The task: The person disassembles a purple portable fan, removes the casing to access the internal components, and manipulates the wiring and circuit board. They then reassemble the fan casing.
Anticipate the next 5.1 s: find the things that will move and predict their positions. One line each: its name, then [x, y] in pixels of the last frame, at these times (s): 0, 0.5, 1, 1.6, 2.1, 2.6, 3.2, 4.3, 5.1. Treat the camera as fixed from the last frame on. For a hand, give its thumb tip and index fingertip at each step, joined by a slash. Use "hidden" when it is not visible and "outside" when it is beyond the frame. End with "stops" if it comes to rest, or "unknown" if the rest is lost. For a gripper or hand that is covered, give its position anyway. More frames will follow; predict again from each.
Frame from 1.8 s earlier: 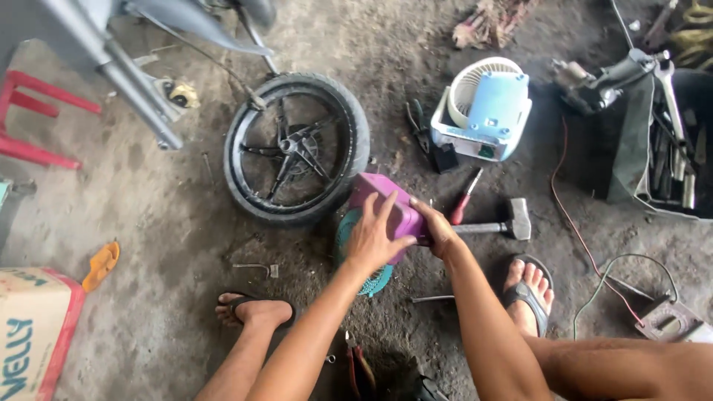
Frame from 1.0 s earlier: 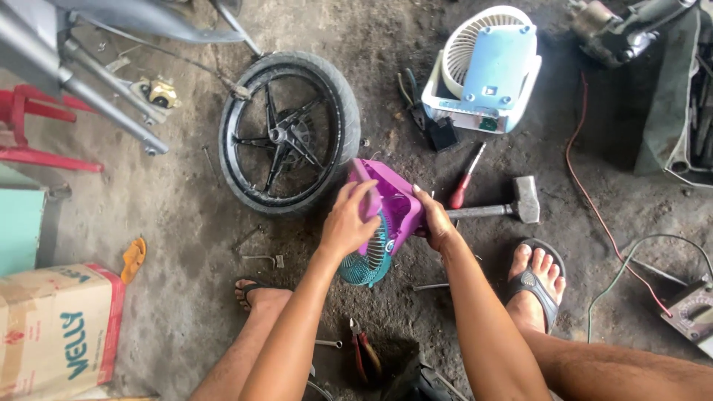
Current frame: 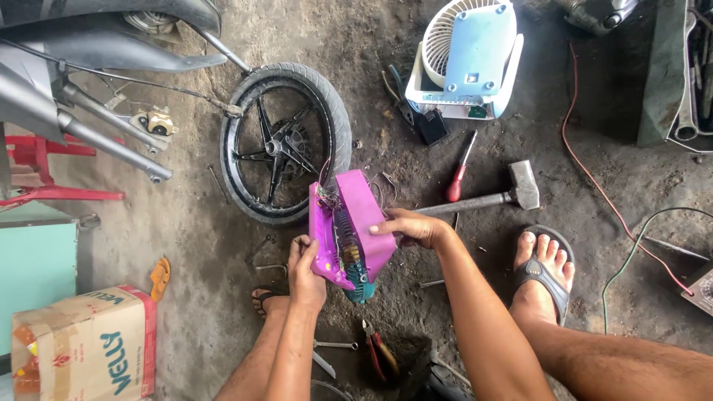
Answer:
purple portable fan with teal grille: [361, 232] [361, 238] [369, 241] [388, 242] [396, 244] [394, 245] [398, 244] hidden hidden
purple fan casing cover with circuit board: [324, 238] [316, 252] [317, 256] [327, 255] [316, 254] [323, 252] [335, 245] [306, 247] [323, 241]
left hand: [316, 241]/[309, 241] [311, 274]/[308, 254] [312, 282]/[311, 251] [326, 278]/[322, 248] [302, 279]/[308, 244] [322, 268]/[315, 235] [330, 264]/[325, 234] [292, 277]/[300, 239] [311, 270]/[322, 234]
right hand: [374, 227]/[372, 218] [378, 242]/[372, 227] [379, 222]/[381, 228] [408, 216]/[401, 215] [423, 223]/[415, 224] [426, 219]/[418, 226] [429, 215]/[420, 226] unknown

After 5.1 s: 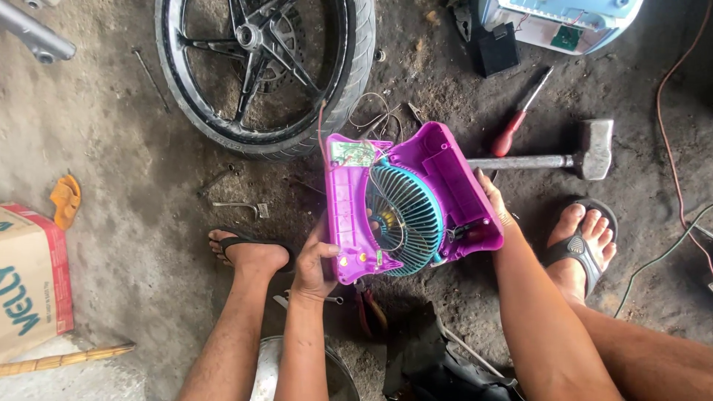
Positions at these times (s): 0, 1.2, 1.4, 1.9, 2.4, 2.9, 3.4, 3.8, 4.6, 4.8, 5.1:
purple fan casing cover with circuit board: [350, 208] [351, 203] [351, 202] [350, 202] [350, 201] [349, 201] [349, 201] [370, 197] [363, 198] stops
left hand: [337, 254]/[344, 194] [333, 222]/[349, 190] [330, 221]/[346, 191] [327, 219]/[347, 193] [327, 218]/[349, 192] [325, 216]/[348, 192] [334, 223]/[348, 189] [382, 227]/[364, 173] [351, 221]/[358, 177] [343, 219]/[356, 182] [340, 217]/[356, 183]

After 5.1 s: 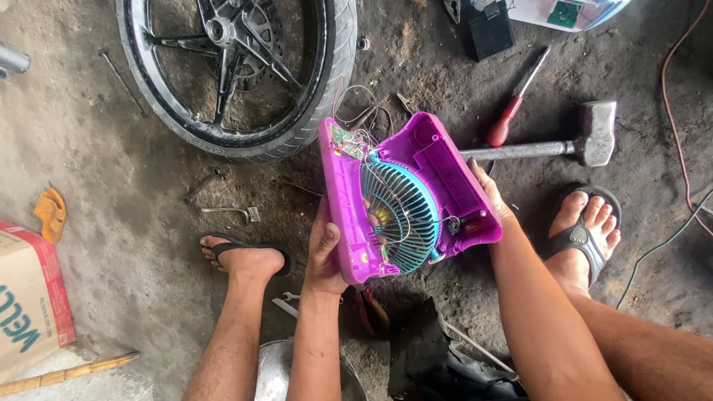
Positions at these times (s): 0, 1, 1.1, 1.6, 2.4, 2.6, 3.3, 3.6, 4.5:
purple fan casing cover with circuit board: [349, 203] [335, 202] [333, 202] [328, 206] [336, 199] stops
left hand: [330, 223]/[346, 185] [311, 217]/[331, 182] [289, 221]/[283, 206] [291, 232]/[276, 220] [264, 235]/[210, 247] [278, 231]/[244, 234] [297, 225]/[283, 220] [285, 233]/[246, 232] [298, 225]/[284, 221]

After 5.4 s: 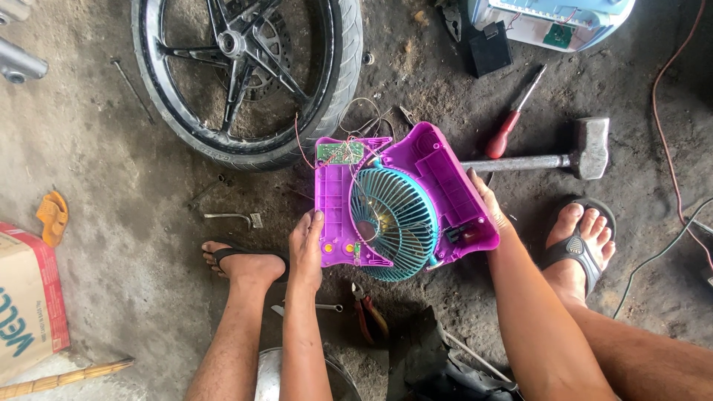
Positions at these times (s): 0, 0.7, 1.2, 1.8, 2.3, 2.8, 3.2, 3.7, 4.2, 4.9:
purple fan casing cover with circuit board: [336, 204] [332, 203] [335, 206] [344, 200] [349, 191] [356, 201] [358, 201] [358, 203] [387, 216] [418, 191]
left hand: [279, 232]/[247, 240] [281, 240]/[244, 237] [310, 236]/[285, 227] [295, 242]/[252, 241] [256, 245]/[258, 237] [355, 233]/[342, 207] [355, 235]/[339, 208] [344, 236]/[331, 207] [401, 247]/[385, 188] [452, 245]/[410, 186]

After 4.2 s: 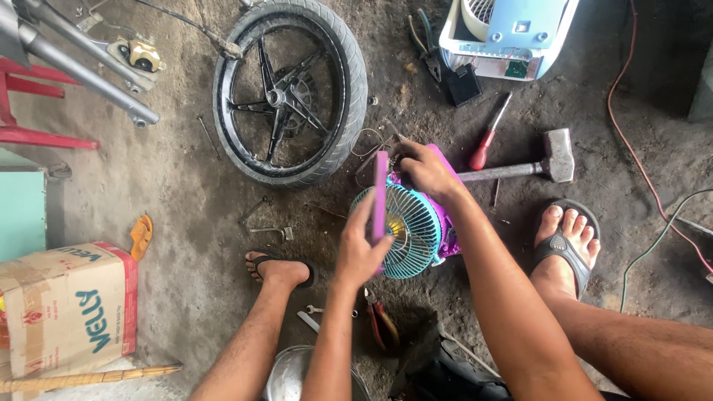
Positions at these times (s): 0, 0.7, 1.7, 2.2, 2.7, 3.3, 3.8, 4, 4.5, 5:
purple fan casing cover with circuit board: [380, 209] [408, 199] [389, 226] [392, 223] [389, 224] [377, 224] [372, 226] [373, 225] [376, 225] [380, 224]
left hand: [391, 234]/[378, 188] [438, 242]/[400, 192] [380, 194]/[366, 177] [400, 194]/[373, 192] [404, 193]/[381, 191] [380, 188]/[368, 188] [361, 187]/[357, 191] [362, 188]/[357, 192] stops
right hand: [403, 168]/[390, 161] [423, 172]/[421, 170] [406, 183]/[396, 176] [404, 182]/[392, 173] [404, 184]/[394, 176] [397, 184]/[390, 171] [391, 178]/[385, 175] [389, 178]/[383, 173] [379, 179]/[382, 174] [385, 175]/[378, 171]

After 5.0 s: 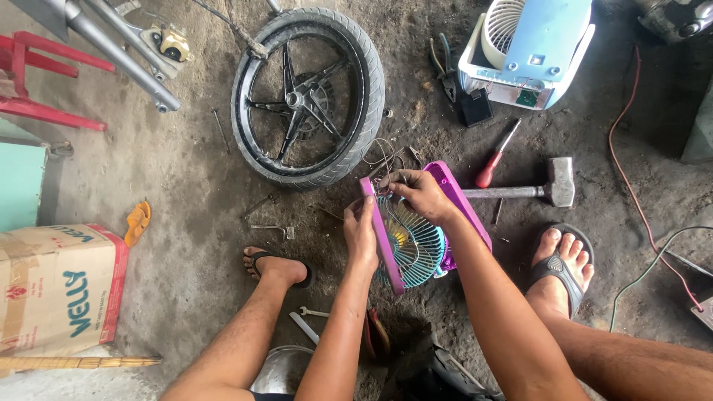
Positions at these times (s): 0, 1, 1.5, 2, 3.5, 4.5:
left hand: [371, 200]/[366, 205] [386, 205]/[357, 188] [386, 205]/[382, 187] [385, 199]/[379, 192] [469, 112]/[462, 104] [479, 103]/[464, 103]
right hand: [391, 187]/[385, 183] [386, 187]/[386, 184] [388, 196]/[386, 186] [387, 192]/[392, 188] [499, 129]/[504, 117] [503, 102]/[503, 75]

